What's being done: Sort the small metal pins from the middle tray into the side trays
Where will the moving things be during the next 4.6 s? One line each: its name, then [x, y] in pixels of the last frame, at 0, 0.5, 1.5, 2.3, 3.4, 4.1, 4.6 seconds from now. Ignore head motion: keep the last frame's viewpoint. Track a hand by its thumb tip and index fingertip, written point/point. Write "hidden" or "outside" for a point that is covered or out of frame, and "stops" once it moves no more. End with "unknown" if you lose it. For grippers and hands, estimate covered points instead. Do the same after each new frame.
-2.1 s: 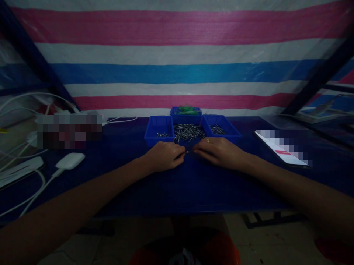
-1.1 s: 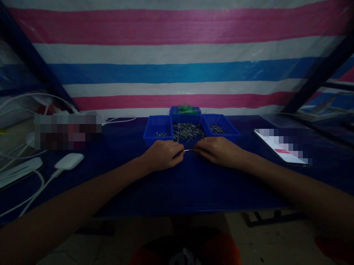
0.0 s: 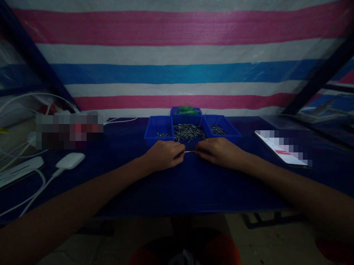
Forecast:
right hand: [199, 153]/[198, 153] [200, 154]/[199, 154] [197, 153]/[200, 155] [200, 151]/[198, 150] [198, 159]/[196, 158] [207, 138]/[207, 137] [207, 138]/[207, 135]

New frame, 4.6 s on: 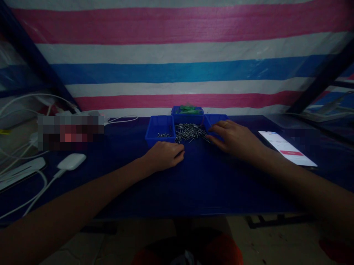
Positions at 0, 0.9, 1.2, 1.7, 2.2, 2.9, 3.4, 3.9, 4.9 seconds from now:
small metal pin: hidden hidden hidden hidden [189, 149] [191, 156] [192, 153] stops
left hand: [183, 153]/[179, 154] [183, 151]/[180, 149] [183, 151]/[177, 151] [183, 151]/[178, 152] [186, 158]/[183, 157] [188, 159]/[184, 157] [186, 155]/[183, 154] [189, 158]/[185, 156] [189, 156]/[186, 155]
right hand: [208, 138]/[209, 135] [198, 161]/[190, 152] [198, 161]/[190, 152] [198, 161]/[190, 152] [198, 159]/[191, 151] [198, 158]/[196, 157] stops

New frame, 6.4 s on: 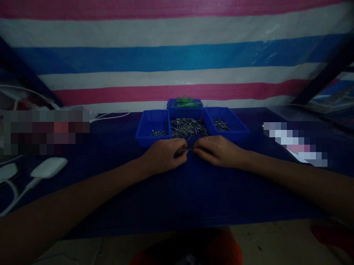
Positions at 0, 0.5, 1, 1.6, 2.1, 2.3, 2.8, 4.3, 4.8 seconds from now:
small metal pin: [188, 149] [187, 154] [192, 153] [191, 151] [193, 156] [192, 157] [193, 151] [192, 149] [192, 149]
left hand: [185, 154]/[184, 152] [184, 157]/[179, 157] [188, 155]/[182, 157] [184, 153]/[182, 154] [189, 159]/[191, 155] [188, 161]/[190, 158] [189, 156]/[186, 152] [188, 153]/[180, 154] [187, 151]/[180, 151]

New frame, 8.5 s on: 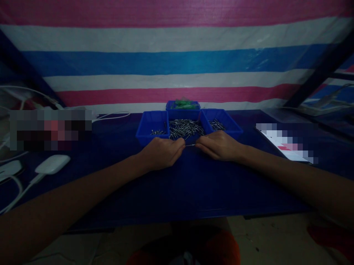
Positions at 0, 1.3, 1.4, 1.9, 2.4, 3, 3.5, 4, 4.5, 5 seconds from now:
right hand: [198, 148]/[201, 149] [211, 171]/[208, 161] [209, 167]/[207, 160] [206, 167]/[208, 163] [210, 175]/[212, 168] [202, 156]/[196, 152] [200, 148]/[200, 148] stops

